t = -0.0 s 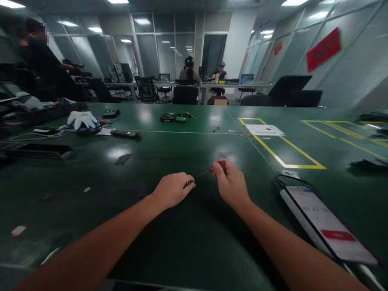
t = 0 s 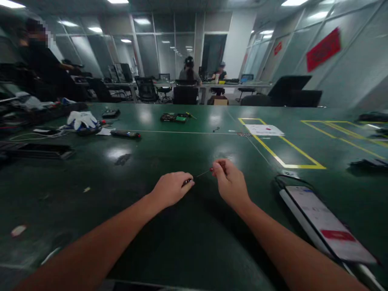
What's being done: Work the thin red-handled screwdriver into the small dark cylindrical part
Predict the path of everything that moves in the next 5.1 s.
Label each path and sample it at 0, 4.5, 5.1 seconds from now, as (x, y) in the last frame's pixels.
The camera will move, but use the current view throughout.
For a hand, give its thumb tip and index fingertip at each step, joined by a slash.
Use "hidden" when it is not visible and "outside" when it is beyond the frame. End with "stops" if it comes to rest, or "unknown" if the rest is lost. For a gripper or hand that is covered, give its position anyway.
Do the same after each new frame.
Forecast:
small dark cylindrical part: (187, 182) hidden (168, 158)

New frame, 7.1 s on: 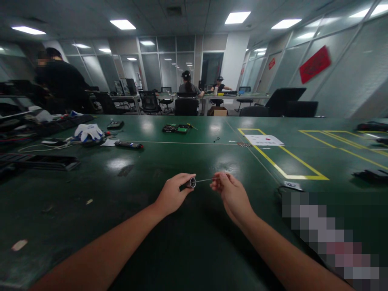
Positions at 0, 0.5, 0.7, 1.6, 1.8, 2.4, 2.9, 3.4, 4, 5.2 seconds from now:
small dark cylindrical part: (190, 184) (190, 183) (187, 181) (188, 182) (189, 183) (189, 187) (190, 188) (190, 188) (191, 188) (186, 191)
left hand: (192, 188)/(197, 174) (193, 189)/(197, 175) (190, 187)/(195, 174) (191, 187)/(196, 174) (191, 190)/(196, 176) (193, 192)/(198, 177) (193, 193)/(199, 178) (193, 193)/(198, 178) (192, 193)/(198, 180) (189, 193)/(190, 191)
right hand: (221, 170)/(215, 175) (219, 171)/(214, 175) (215, 173)/(211, 175) (221, 170)/(219, 176) (221, 170)/(218, 175) (216, 173)/(213, 178) stops

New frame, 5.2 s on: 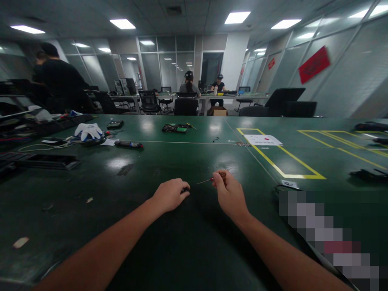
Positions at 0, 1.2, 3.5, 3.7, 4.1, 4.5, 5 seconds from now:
small dark cylindrical part: (186, 190) (67, 176) hidden hidden hidden (86, 171) (176, 173)
left hand: (188, 192)/(189, 190) (70, 173)/(72, 168) unknown

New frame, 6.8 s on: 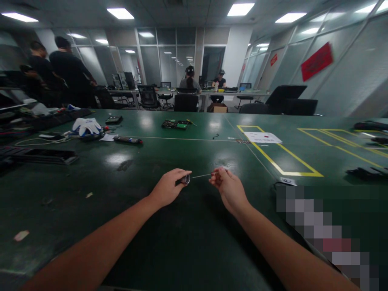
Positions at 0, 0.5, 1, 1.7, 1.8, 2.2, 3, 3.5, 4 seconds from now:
small dark cylindrical part: (184, 179) (185, 179) (184, 179) (185, 181) (184, 181) (184, 180) (183, 177) (166, 165) (154, 161)
left hand: (185, 182)/(193, 172) (187, 185)/(192, 171) (186, 185)/(191, 172) (186, 185)/(193, 173) (185, 185)/(192, 173) (184, 187)/(195, 182) (185, 178)/(188, 178) (171, 163)/(174, 163) (153, 151)/(156, 156)
right hand: (219, 165)/(215, 171) (213, 169)/(209, 171) (210, 170)/(208, 172) (217, 167)/(215, 171) stops

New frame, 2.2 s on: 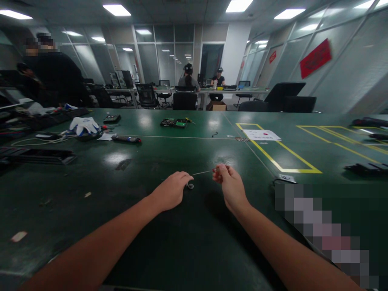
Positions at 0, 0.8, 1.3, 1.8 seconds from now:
small dark cylindrical part: (183, 178) (182, 175) (165, 164) (152, 160)
left hand: (183, 185)/(194, 180) (184, 176)/(187, 176) (170, 161)/(172, 162) (151, 150)/(155, 154)

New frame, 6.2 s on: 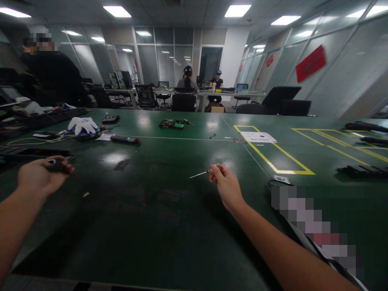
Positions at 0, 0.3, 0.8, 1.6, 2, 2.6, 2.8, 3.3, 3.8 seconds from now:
small dark cylindrical part: hidden (114, 159) (178, 174) (181, 178) (181, 178) (179, 178) (182, 178) (182, 182) (182, 183)

